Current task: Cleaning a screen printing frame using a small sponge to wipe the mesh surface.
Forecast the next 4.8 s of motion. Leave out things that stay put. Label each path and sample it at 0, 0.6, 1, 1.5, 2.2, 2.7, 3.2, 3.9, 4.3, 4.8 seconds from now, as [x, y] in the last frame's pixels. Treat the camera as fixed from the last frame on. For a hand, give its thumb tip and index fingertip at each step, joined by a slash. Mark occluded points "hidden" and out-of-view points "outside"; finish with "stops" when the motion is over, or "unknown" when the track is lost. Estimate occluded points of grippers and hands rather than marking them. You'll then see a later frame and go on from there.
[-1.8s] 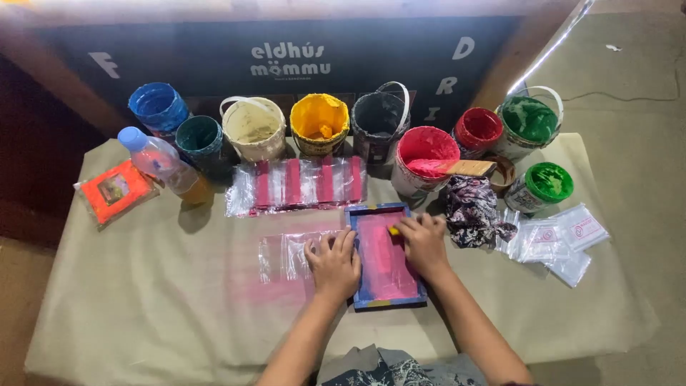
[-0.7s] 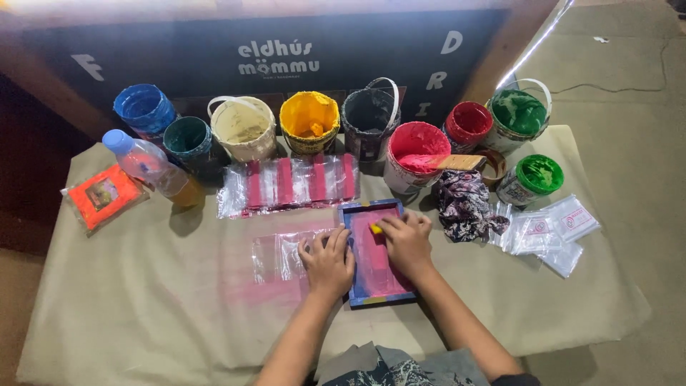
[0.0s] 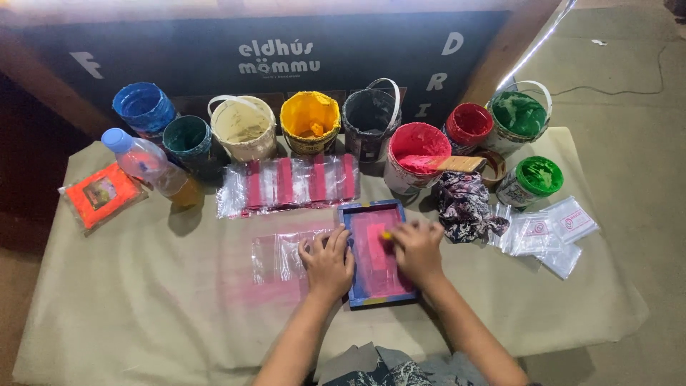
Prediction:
small yellow sponge: [387, 236] [388, 281] [372, 225] [383, 288] [385, 209] [379, 213] [387, 274] [363, 217] [377, 285] [375, 215]
right hand: [395, 241]/[390, 234] [400, 288]/[387, 275] [380, 227]/[373, 218] [394, 292]/[382, 280] [391, 212]/[386, 208] [388, 213]/[381, 210] [393, 281]/[384, 266] [370, 219]/[364, 212] [390, 292]/[376, 279] [383, 216]/[375, 212]

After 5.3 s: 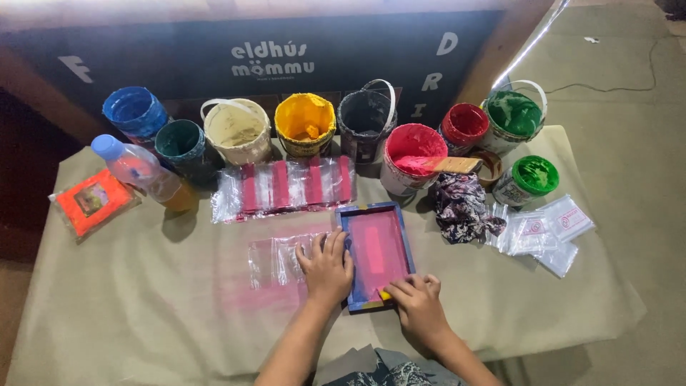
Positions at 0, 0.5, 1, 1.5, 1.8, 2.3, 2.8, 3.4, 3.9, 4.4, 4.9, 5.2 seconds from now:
small yellow sponge: [386, 294] [382, 213] [397, 283] [371, 284] [374, 231] [379, 288] [377, 227] [383, 251] [379, 270] [367, 227] [374, 289] [381, 251]
right hand: [398, 298]/[386, 291] [392, 214]/[384, 211] [414, 296]/[399, 279] [372, 285]/[369, 285] [379, 234]/[376, 229] [390, 294]/[380, 286] [385, 227]/[378, 223] [393, 252]/[386, 248] [392, 273]/[379, 266] [377, 228]/[368, 223] [384, 294]/[372, 282] [386, 254]/[384, 254]

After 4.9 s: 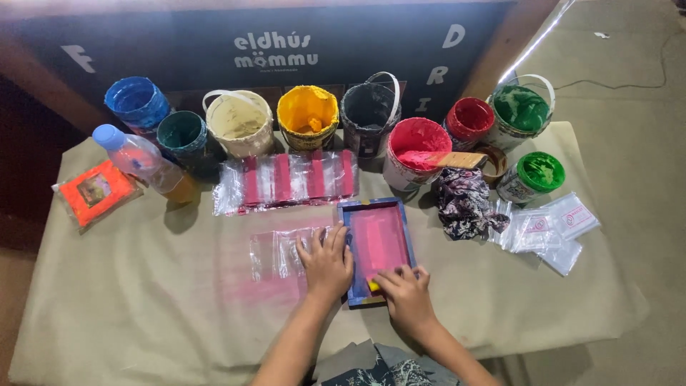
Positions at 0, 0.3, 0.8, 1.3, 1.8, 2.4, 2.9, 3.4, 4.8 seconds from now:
small yellow sponge: [374, 284] [382, 247] [378, 245] [381, 229] [374, 269] [379, 209] [391, 286] [384, 206] [370, 279]
right hand: [384, 289]/[372, 277] [387, 250]/[385, 249] [390, 249]/[379, 243] [388, 232]/[382, 229] [387, 272]/[375, 265] [385, 210]/[380, 208] [401, 288]/[390, 285] [393, 207]/[388, 206] [370, 281]/[366, 278]

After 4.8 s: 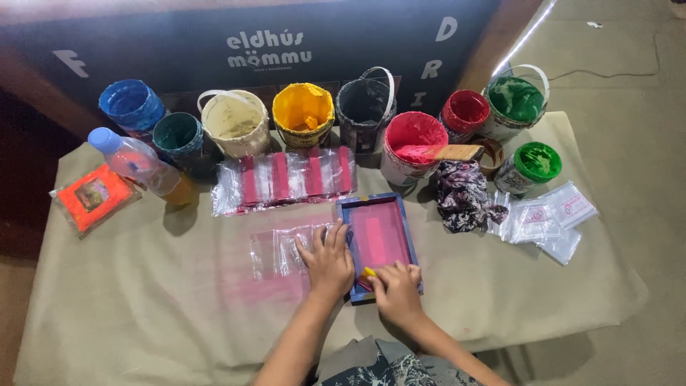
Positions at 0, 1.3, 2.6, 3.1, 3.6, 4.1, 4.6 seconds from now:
small yellow sponge: [370, 276] [384, 218] [384, 267] [362, 218] [378, 271] [375, 227] [389, 249]
right hand: [370, 277]/[366, 274] [391, 220]/[387, 217] [398, 269]/[386, 265] [370, 216]/[360, 214] [381, 273]/[376, 269] [384, 229]/[378, 226] [399, 253]/[395, 252]

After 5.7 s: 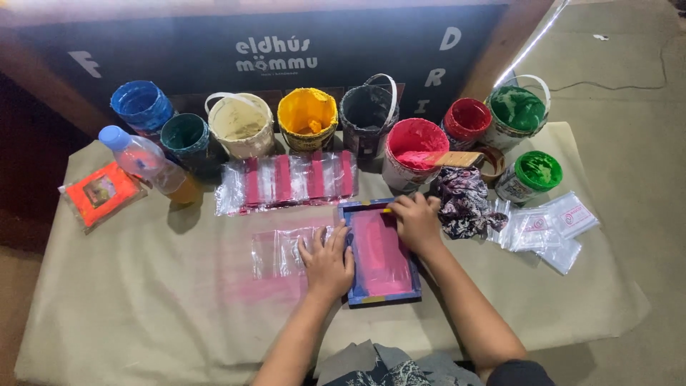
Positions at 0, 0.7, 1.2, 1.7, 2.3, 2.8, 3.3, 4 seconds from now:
small yellow sponge: [387, 211] [402, 283] [374, 241] [389, 244] [386, 266] [373, 214] [378, 278] [378, 233]
right hand: [398, 211]/[389, 209] [408, 286]/[403, 283] [379, 246]/[375, 240] [396, 247]/[394, 245] [398, 270]/[385, 262] [381, 215]/[376, 212] [388, 281]/[376, 272] [387, 235]/[377, 230]

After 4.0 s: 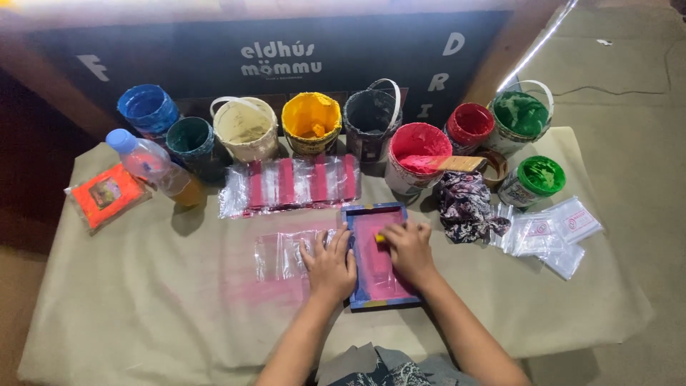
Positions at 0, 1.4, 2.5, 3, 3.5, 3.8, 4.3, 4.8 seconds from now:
small yellow sponge: [381, 238] [402, 291] [373, 220] [385, 280] [375, 234] [365, 227] [382, 287] [377, 224]
left hand: [350, 254]/[350, 233] [354, 254]/[351, 228] [350, 229]/[349, 212] stops
right hand: [389, 239]/[379, 235] [414, 298]/[401, 286] [381, 220]/[374, 217] [396, 286]/[384, 275] [384, 238]/[375, 230] [375, 229]/[362, 220] [386, 292]/[383, 289] [386, 225]/[376, 221]

